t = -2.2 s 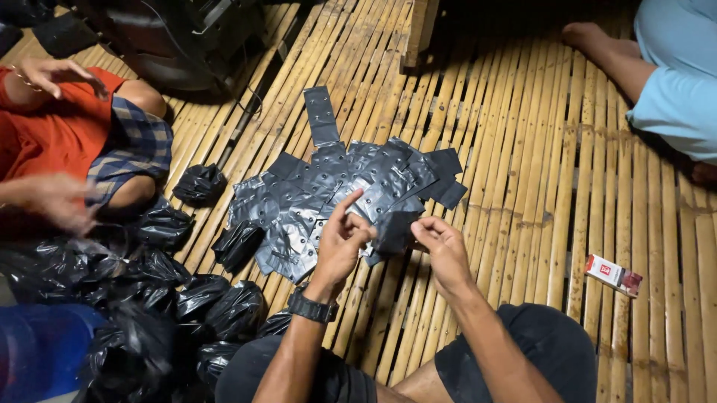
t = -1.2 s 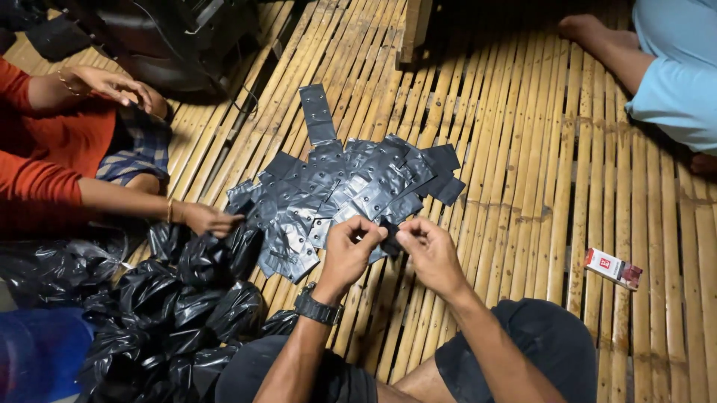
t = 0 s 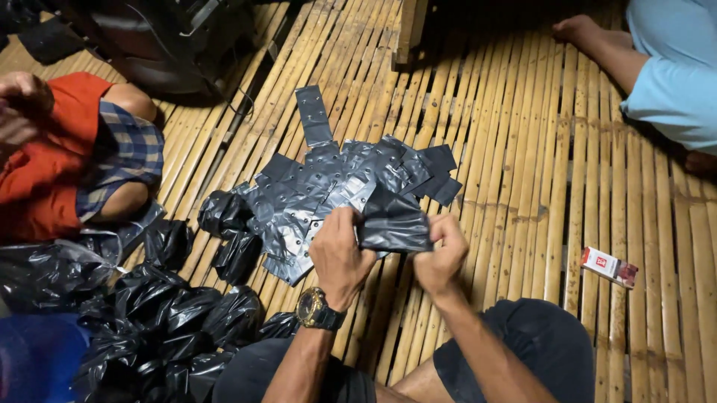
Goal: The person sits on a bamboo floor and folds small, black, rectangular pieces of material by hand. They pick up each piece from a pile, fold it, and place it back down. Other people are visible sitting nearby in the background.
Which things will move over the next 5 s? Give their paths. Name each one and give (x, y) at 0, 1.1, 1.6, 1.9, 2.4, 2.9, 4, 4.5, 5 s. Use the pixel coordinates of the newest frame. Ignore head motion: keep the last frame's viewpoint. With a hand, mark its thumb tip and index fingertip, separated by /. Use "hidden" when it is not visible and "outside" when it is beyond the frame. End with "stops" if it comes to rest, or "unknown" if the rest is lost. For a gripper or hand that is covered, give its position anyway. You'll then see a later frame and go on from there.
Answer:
black plastic seedling bag: (394, 224) (398, 230) (402, 233) (405, 236) (410, 234) (401, 235) (209, 229) (196, 250) (196, 250)
black plastic seedling bag: hidden hidden hidden hidden hidden hidden (392, 209) (401, 206) (379, 220)
left hand: (366, 243)/(360, 227) (368, 238)/(358, 243) (368, 232)/(357, 240) (372, 227)/(376, 221) (363, 230)/(366, 216) (367, 224)/(368, 213) (274, 246)/(257, 233) (347, 261)/(337, 243) (382, 232)/(377, 241)
right hand: (424, 232)/(432, 245) (417, 224)/(433, 244) (424, 226)/(433, 237) (415, 227)/(420, 237) (416, 231)/(423, 246) (424, 227)/(423, 236) (404, 224)/(410, 222) (366, 223)/(369, 218) (393, 232)/(391, 230)

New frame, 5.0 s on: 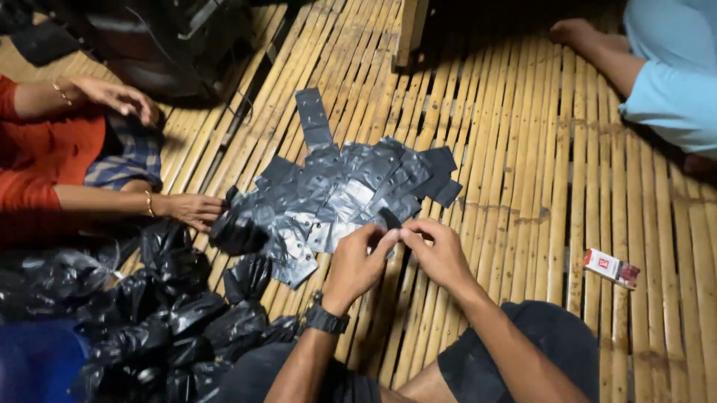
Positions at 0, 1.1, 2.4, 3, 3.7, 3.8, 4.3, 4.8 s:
black plastic seedling bag: (389, 224) (398, 253) (405, 258) (407, 258) (396, 235) (396, 227) (389, 248) (378, 243)
left hand: (393, 236)/(387, 245) (405, 242)/(398, 240) (407, 235)/(401, 248) (406, 243)/(405, 248) (369, 237)/(367, 230) (373, 242)/(370, 229) (384, 265)/(374, 231) (351, 261)/(342, 244)
right hand: (403, 236)/(401, 234) (405, 249)/(398, 245) (413, 250)/(409, 250) (418, 238)/(410, 247) (427, 240)/(430, 245) (420, 247)/(429, 234) (417, 247)/(422, 248) (429, 255)/(433, 256)

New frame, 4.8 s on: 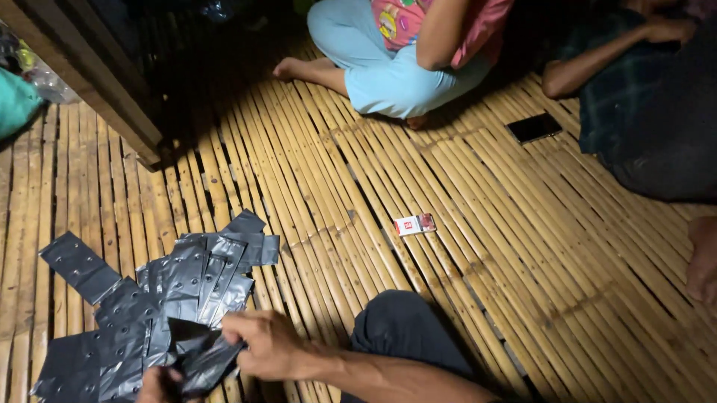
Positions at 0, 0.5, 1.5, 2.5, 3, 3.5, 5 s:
black plastic seedling bag: (204, 356) (214, 363) (217, 359) (218, 361) (219, 359) (214, 364) outside
left hand: (198, 387)/(176, 377) (208, 390)/(184, 385) (222, 380)/(199, 370) (196, 394)/(181, 373) (204, 385)/(194, 382) (210, 391)/(199, 374) outside
right hand: (242, 343)/(242, 344) (247, 339)/(248, 346) (225, 367)/(224, 332) (236, 336)/(236, 332) (237, 350)/(234, 331) (225, 360)/(224, 336) (216, 351)/(220, 341)

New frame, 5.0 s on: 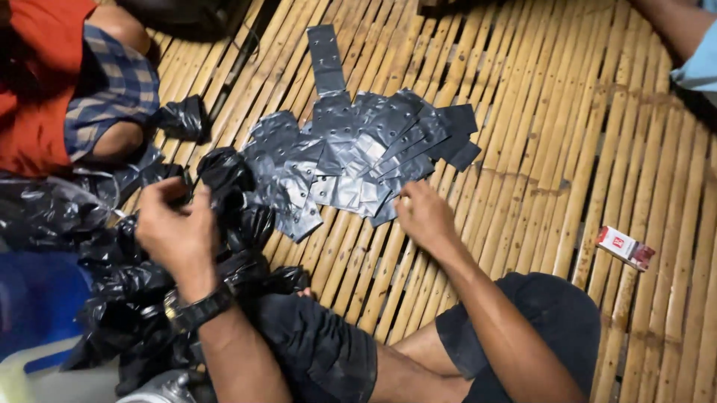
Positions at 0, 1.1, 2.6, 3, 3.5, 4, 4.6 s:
black plastic seedling bag: (406, 177) (443, 157) (406, 210) (403, 212) (402, 219) (422, 199) (413, 198)
left hand: (210, 192)/(182, 184) (317, 176)/(328, 158) (383, 197)/(376, 208) (384, 204)/(381, 194) (387, 200)/(382, 213) (406, 203)/(390, 212) (397, 210)/(399, 186)
right hand: (399, 203)/(404, 199) (467, 137)/(468, 140) (417, 218)/(418, 199) (423, 213)/(422, 213) (409, 218)/(411, 219) (438, 196)/(435, 195) (428, 201)/(425, 178)

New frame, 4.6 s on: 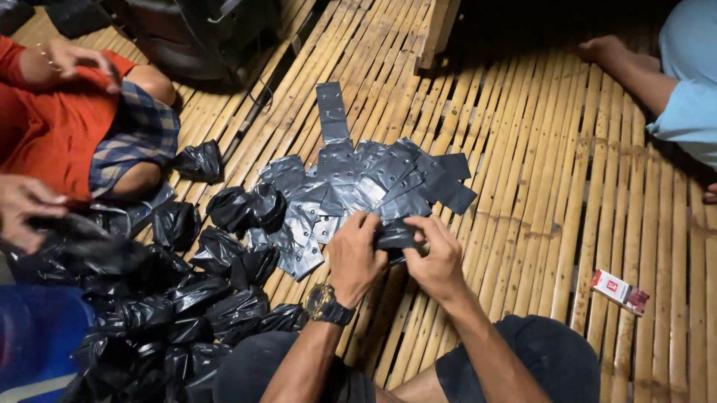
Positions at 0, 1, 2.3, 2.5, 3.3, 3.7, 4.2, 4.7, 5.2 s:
black plastic seedling bag: (395, 237) (404, 236) (398, 250) (395, 242) (301, 219) (230, 226) (238, 215) stops
black plastic seedling bag: (456, 197) (456, 197) (456, 197) (456, 197) (456, 197) (456, 197) (457, 198) (452, 180) (429, 254)
left hand: (382, 248)/(383, 225) (369, 243)/(375, 214) (375, 259)/(379, 234) (362, 254)/(363, 228) (269, 234)/(271, 202) (197, 255)/(181, 234) (314, 227)/(309, 211) (378, 270)/(370, 252) (402, 276)/(399, 246)
right hand: (412, 240)/(407, 219) (426, 228)/(432, 242) (412, 242)/(428, 224) (428, 235)/(435, 233) (454, 215)/(455, 211) (439, 219)/(443, 219) (468, 211)/(477, 205) (466, 192)/(473, 191) (423, 249)/(433, 239)

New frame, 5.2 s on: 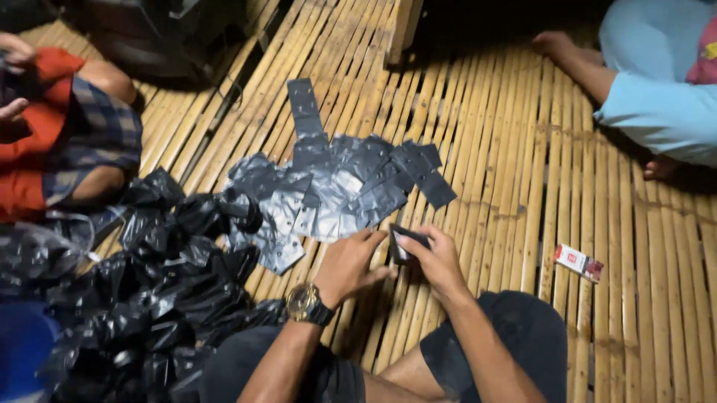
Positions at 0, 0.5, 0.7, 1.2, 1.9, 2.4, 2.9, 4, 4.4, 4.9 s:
black plastic seedling bag: (408, 243) (406, 230) (397, 243) (400, 238) (394, 242) (394, 238) (397, 234) (392, 230) (388, 242) (383, 242)
left hand: (383, 266)/(379, 236) (391, 254)/(385, 230) (392, 259)/(396, 230) (389, 252)/(401, 235) (397, 258)/(391, 235) (395, 252)/(393, 229) (394, 252)/(390, 229) (396, 248)/(395, 237) (388, 258)/(394, 239) (380, 254)/(376, 219)
right hand: (402, 238)/(411, 229) (395, 243)/(416, 206) (390, 244)/(404, 207) (409, 233)/(407, 214) (412, 227)/(404, 230) (404, 235)/(403, 235) (418, 231)/(412, 228) (393, 250)/(394, 224) (390, 252)/(383, 231) (397, 256)/(383, 238)

